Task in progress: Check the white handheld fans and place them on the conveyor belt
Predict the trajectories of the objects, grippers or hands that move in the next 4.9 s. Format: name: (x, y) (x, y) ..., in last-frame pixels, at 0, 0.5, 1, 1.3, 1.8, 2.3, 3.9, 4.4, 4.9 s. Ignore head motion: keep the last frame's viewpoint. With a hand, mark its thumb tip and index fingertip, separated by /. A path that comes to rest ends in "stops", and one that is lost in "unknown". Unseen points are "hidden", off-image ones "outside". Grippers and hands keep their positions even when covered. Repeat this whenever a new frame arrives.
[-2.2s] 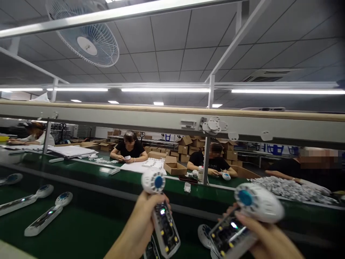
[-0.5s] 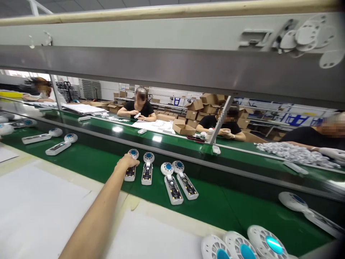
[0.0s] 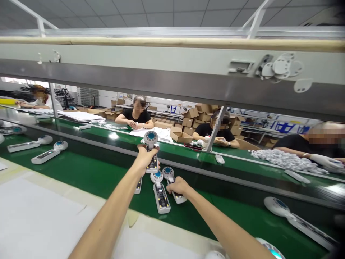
white handheld fan: (151, 150) (191, 150) (234, 159) (240, 158) (237, 156) (231, 153) (206, 156) (189, 160) (177, 163)
white handheld fan: (174, 185) (220, 175) (272, 167) (280, 165) (314, 161) (334, 158) hidden hidden hidden
left hand: (157, 147)/(157, 149) (188, 158)/(182, 143) (223, 166)/(194, 143) (234, 170)/(196, 146) (233, 170)/(195, 146) (234, 174)/(196, 145) (216, 160)/(196, 156) unknown
right hand: (167, 182)/(169, 182) (212, 178)/(205, 162) (245, 178)/(236, 149) (249, 177)/(237, 151) (258, 178)/(241, 152) (253, 182)/(240, 151) unknown

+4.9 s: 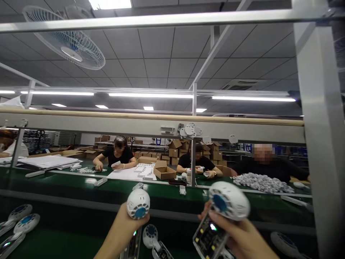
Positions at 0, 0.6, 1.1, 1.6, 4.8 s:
white handheld fan: (136, 219) (116, 244) outside stops
white handheld fan: hidden (182, 247) (167, 253) stops
white handheld fan: (156, 242) (156, 242) (156, 242) (130, 237) (141, 224)
white handheld fan: (229, 240) (229, 240) (229, 240) (186, 247) hidden
left hand: (150, 211)/(145, 206) (125, 220)/(122, 216) (121, 223)/(116, 223) (136, 227)/(134, 226) (164, 215)/(150, 213)
right hand: (211, 207)/(208, 204) (182, 238)/(186, 246) (199, 248)/(201, 244) (188, 249)/(190, 253) unknown

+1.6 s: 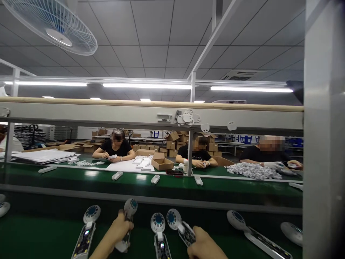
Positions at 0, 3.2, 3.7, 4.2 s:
white handheld fan: (127, 224) (136, 209) (137, 207) (139, 205)
left hand: (135, 214)/(133, 213) (161, 202)/(148, 200) unknown

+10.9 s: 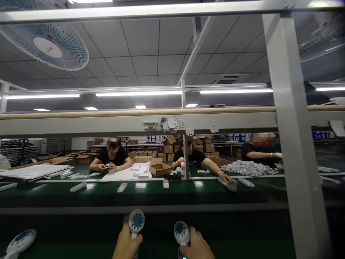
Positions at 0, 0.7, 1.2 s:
white handheld fan: (135, 230) outside outside
white handheld fan: (182, 238) outside outside
left hand: (139, 231)/(136, 217) (178, 242)/outside outside
right hand: (184, 241)/(185, 233) (182, 242)/(185, 230) (185, 211)/(187, 210)

